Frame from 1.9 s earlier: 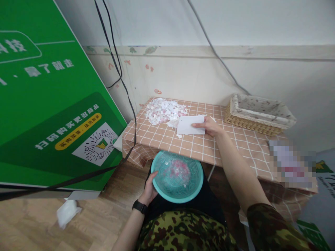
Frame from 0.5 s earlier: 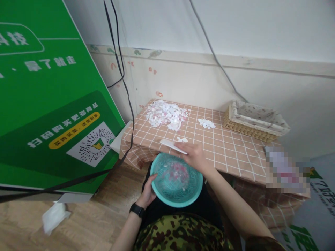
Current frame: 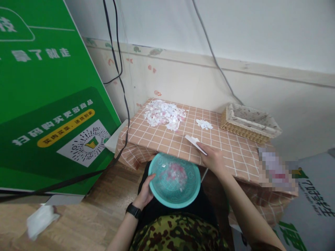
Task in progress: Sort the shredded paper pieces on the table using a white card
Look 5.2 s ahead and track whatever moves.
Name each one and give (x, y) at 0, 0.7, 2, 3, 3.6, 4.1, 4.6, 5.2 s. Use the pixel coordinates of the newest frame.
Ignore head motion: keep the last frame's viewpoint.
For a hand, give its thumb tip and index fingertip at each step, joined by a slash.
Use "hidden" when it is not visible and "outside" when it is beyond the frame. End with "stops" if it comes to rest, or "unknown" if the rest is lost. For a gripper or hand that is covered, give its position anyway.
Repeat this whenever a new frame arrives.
white card: (195, 144) (189, 125) (183, 128) (183, 124) (183, 130) (186, 128) (185, 129) (190, 125)
right hand: (202, 151)/(196, 143) (191, 126)/(192, 126) (185, 128)/(185, 127) (186, 126)/(185, 125) (185, 130)/(184, 127) (188, 128)/(187, 125) (186, 130)/(186, 127) (190, 125)/(191, 122)

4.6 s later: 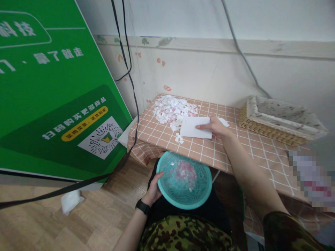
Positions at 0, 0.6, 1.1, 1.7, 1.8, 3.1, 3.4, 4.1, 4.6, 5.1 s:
white card: (196, 127) (201, 122) (195, 125) (196, 126) (196, 126) (193, 129) (194, 126) (189, 131) (174, 151) (202, 151)
small clump of white paper scraps: (179, 139) (179, 139) (179, 139) (179, 139) (179, 139) (179, 139) (179, 139) (179, 139) (176, 142) (197, 140)
right hand: (198, 127)/(197, 124) (202, 123)/(203, 119) (198, 127)/(197, 124) (198, 127)/(197, 124) (198, 127)/(197, 124) (195, 130)/(193, 127) (196, 127)/(195, 124) (192, 134)/(190, 134) (183, 162)/(173, 149) (211, 160)/(202, 150)

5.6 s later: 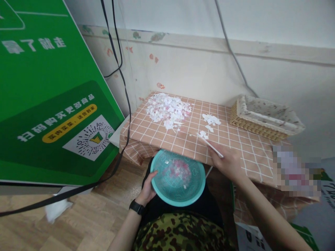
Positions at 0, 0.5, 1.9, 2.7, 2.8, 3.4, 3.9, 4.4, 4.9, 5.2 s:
white card: (210, 146) (212, 135) (196, 131) (187, 141) (186, 145) (194, 132) (194, 135) (177, 149) (205, 138) (194, 128)
small clump of white paper scraps: (203, 135) (210, 128) hidden hidden hidden hidden hidden hidden hidden hidden
left hand: (157, 172)/(162, 169) (157, 172)/(162, 170) (157, 172)/(162, 169) (148, 165)/(152, 164) (148, 164)/(152, 164) (148, 165)/(152, 165) (149, 165)/(152, 165) (150, 166)/(153, 166) (156, 169)/(159, 168) (159, 171)/(162, 170)
right hand: (212, 150)/(207, 142) (216, 140)/(212, 133) (200, 134)/(201, 137) (191, 145)/(185, 142) (190, 150)/(183, 146) (197, 135)/(197, 139) (199, 139)/(195, 137) (187, 159)/(178, 149) (208, 143)/(204, 136) (195, 131)/(194, 130)

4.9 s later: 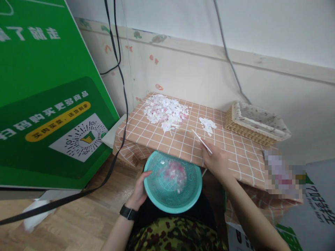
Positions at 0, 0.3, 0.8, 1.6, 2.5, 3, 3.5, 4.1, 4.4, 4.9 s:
white card: (202, 142) (191, 131) (191, 132) (189, 140) (179, 133) (175, 140) (168, 143) (202, 139) (202, 141) (218, 119)
left hand: (151, 172)/(155, 171) (154, 173)/(158, 173) (153, 174)/(156, 174) (146, 170)/(149, 171) (144, 167)/(148, 169) (144, 168)/(147, 169) (144, 168)/(148, 169) (146, 169)/(148, 170) (151, 172)/(154, 173) (157, 176)/(159, 176)
right hand: (205, 147)/(201, 139) (193, 134)/(191, 133) (193, 136)/(194, 141) (191, 142)/(189, 142) (183, 137)/(178, 133) (181, 149)/(179, 146) (173, 152)/(169, 141) (209, 147)/(202, 137) (209, 146)/(203, 140) (219, 122)/(219, 122)

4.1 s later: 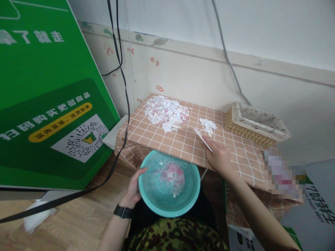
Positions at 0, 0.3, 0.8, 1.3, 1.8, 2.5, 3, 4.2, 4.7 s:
white card: (203, 139) (203, 142) (218, 120) (201, 106) (193, 124) (191, 128) (187, 129) (191, 128) (185, 130)
teal plastic colander: (170, 183) (174, 185) (177, 185) stops
left hand: (147, 169)/(150, 170) (153, 173)/(155, 173) (158, 176)/(161, 177) stops
right hand: (209, 148)/(203, 137) (210, 147)/(203, 141) (219, 122)/(219, 123) (203, 109)/(204, 110) (195, 123)/(198, 125) (196, 129)/(193, 127) (190, 129)/(189, 127) (193, 128)/(194, 128) (189, 131)/(188, 131)

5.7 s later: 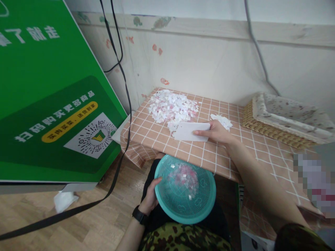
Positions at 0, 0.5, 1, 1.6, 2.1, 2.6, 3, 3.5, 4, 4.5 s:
white card: (192, 132) (191, 137) (196, 149) (205, 136) (199, 149) (203, 145) (196, 141) (184, 157) (197, 149) (219, 136)
teal plastic colander: (185, 188) (184, 189) (183, 190) (178, 190) (176, 190) (175, 189) (174, 190) (174, 190) (185, 191) (186, 191)
left hand: (162, 178)/(167, 178) (159, 176)/(163, 177) (156, 173)/(161, 175) (153, 172)/(158, 174) (151, 171)/(156, 173) (150, 172)/(154, 173) (150, 172)/(154, 173) (150, 172)/(154, 174) (163, 177)/(167, 177) (165, 179)/(168, 180)
right hand: (197, 134)/(197, 134) (196, 140)/(196, 141) (201, 153)/(201, 155) (207, 141)/(211, 146) (203, 155)/(200, 154) (208, 149)/(205, 146) (200, 143)/(194, 142) (194, 167)/(182, 157) (207, 159)/(196, 147) (225, 142)/(219, 134)

